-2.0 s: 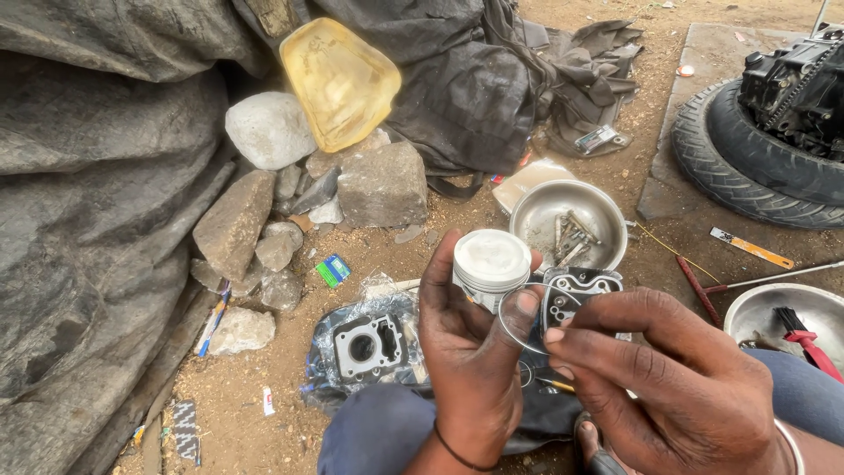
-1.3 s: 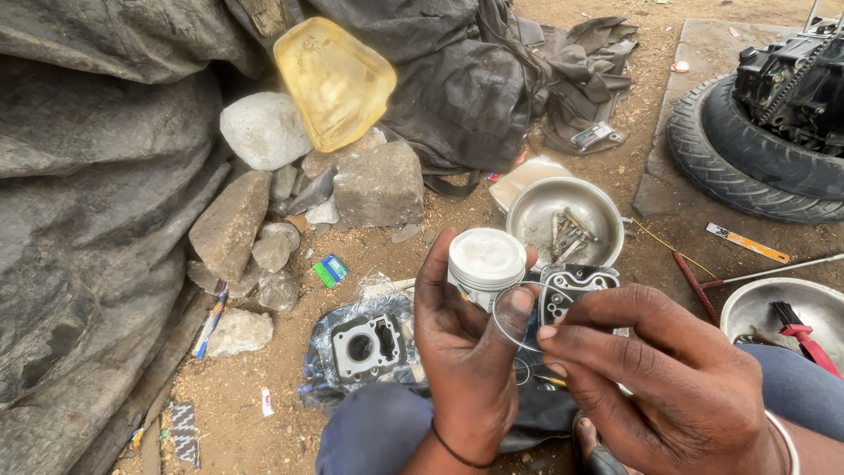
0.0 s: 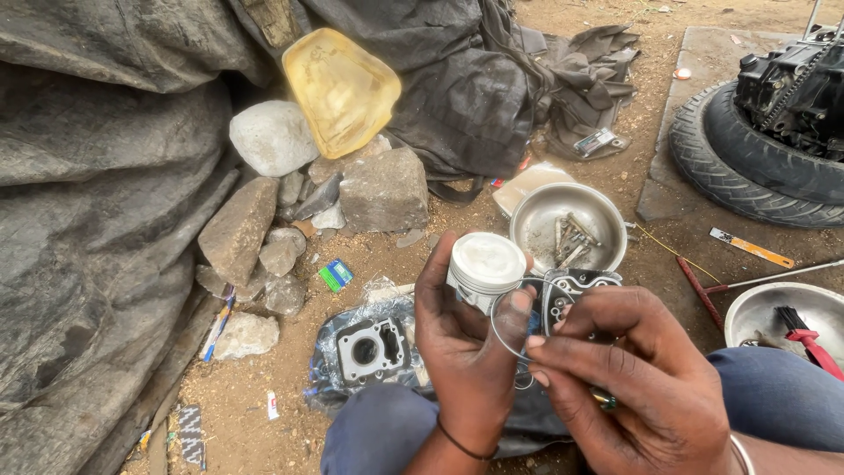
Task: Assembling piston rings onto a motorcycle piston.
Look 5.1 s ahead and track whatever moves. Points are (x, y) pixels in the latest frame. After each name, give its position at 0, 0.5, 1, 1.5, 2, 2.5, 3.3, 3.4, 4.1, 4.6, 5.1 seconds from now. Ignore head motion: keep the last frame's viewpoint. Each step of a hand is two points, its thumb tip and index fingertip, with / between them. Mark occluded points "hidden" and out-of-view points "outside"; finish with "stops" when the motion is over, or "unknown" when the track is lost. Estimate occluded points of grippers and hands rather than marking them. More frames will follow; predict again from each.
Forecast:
silver motorcycle piston: (485, 270) (502, 280) (514, 280) (517, 284) (507, 283) (504, 283) (507, 282) (504, 282) (503, 292) (516, 301) (506, 303)
thin metal piston ring: (527, 325) (546, 317) (555, 306) (550, 298) (542, 291) (532, 283) (522, 274) (518, 275) (509, 290) (522, 298) (510, 300)
left hand: (523, 297)/(451, 239) (523, 304)/(472, 239) (518, 308)/(501, 235) (502, 282)/(518, 244) (493, 284)/(507, 242) (493, 287)/(499, 243) (500, 302)/(502, 254) (497, 302)/(497, 252) (455, 276)/(518, 286) (466, 273)/(531, 283) (447, 272)/(526, 295)
right hand: (543, 368)/(540, 338) (585, 357)/(571, 339) (605, 335)/(580, 333) (607, 328)/(570, 323) (552, 326)/(552, 305) (546, 314)/(548, 298) (543, 309)/(544, 284) (539, 310)/(540, 285) (537, 326)/(551, 303) (537, 340)/(561, 315) (544, 351)/(550, 322)

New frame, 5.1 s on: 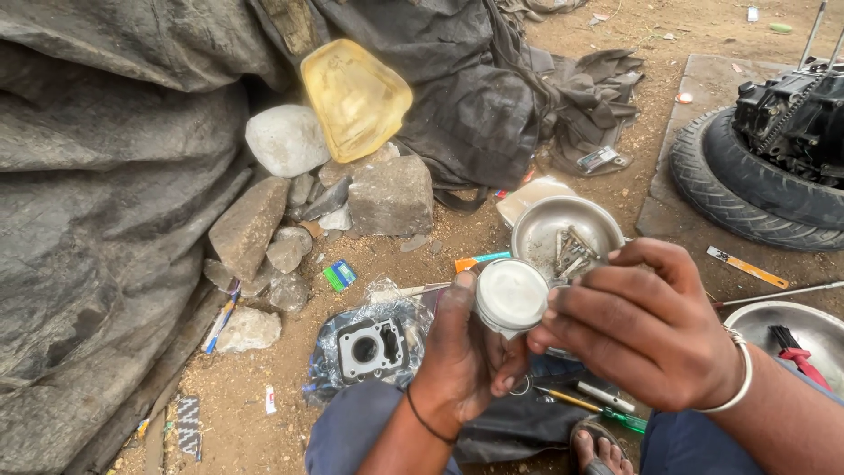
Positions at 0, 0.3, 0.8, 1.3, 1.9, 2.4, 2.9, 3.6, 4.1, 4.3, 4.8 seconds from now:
silver motorcycle piston: (510, 298) (505, 300) (501, 300) (511, 308) (516, 283) (528, 286) (528, 278) (527, 280) (521, 277) (515, 276) (506, 276)
thin metal piston ring: (514, 294) (510, 297) (507, 298) (517, 304) (523, 272) (537, 275) (534, 271) (534, 269) (528, 268) (521, 267) (512, 266)
left hand: (455, 266)/(529, 293) (448, 269)/(528, 280) (444, 269)/(526, 267) (477, 265)/(538, 287) (501, 282)/(493, 251) (539, 315)/(505, 256) (524, 312)/(516, 269) (515, 305)/(512, 262) (481, 280)/(494, 250) (467, 275)/(487, 245) (512, 296)/(484, 244)
right hand: (545, 344)/(552, 316) (542, 346)/(554, 314) (541, 330)/(557, 311) (545, 345)/(549, 321) (552, 308)/(557, 289) (566, 301)/(565, 276) (552, 318)/(563, 296) (563, 301)/(579, 284) (554, 305)/(575, 285) (546, 306)/(569, 286) (546, 305)/(567, 281)

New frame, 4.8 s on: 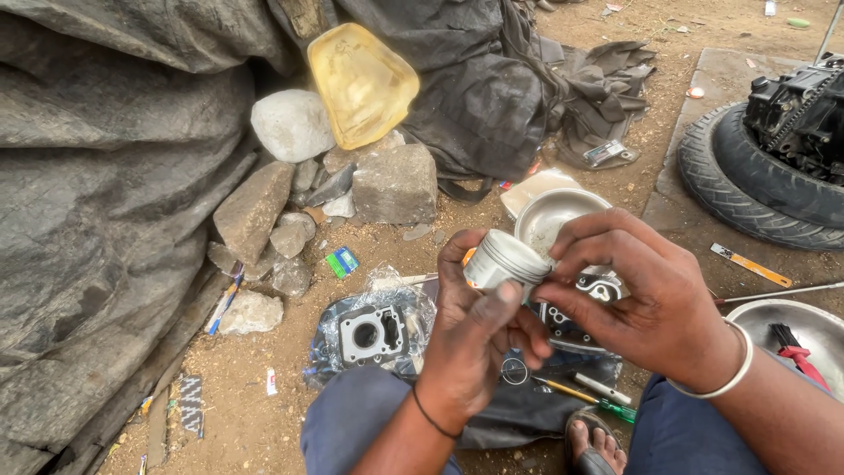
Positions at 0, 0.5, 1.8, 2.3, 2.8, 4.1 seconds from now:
silver motorcycle piston: (506, 267) (519, 274) (513, 265) (506, 263) (491, 257) (497, 263)
thin metal piston ring: (513, 257) (529, 266) (521, 257) (511, 253) (495, 248) (499, 254)
left hand: (512, 287)/(485, 234) (509, 283)/(505, 239) (518, 283)/(492, 240) (514, 281)/(480, 239) (485, 276)/(457, 236) (465, 261)/(462, 232)
right hand: (546, 297)/(568, 273) (548, 310)/(573, 283) (551, 297)/(566, 282) (543, 296)/(552, 286) (525, 298)/(533, 273) (537, 294)/(550, 247)

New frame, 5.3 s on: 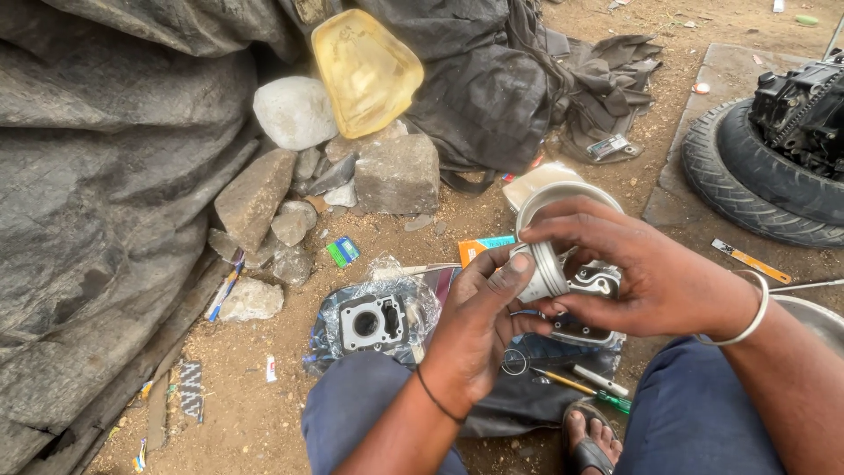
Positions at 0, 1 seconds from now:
left hand: (518, 260)/(531, 250) (552, 309)/(521, 241)
right hand: (565, 311)/(525, 231) (592, 279)/(524, 257)

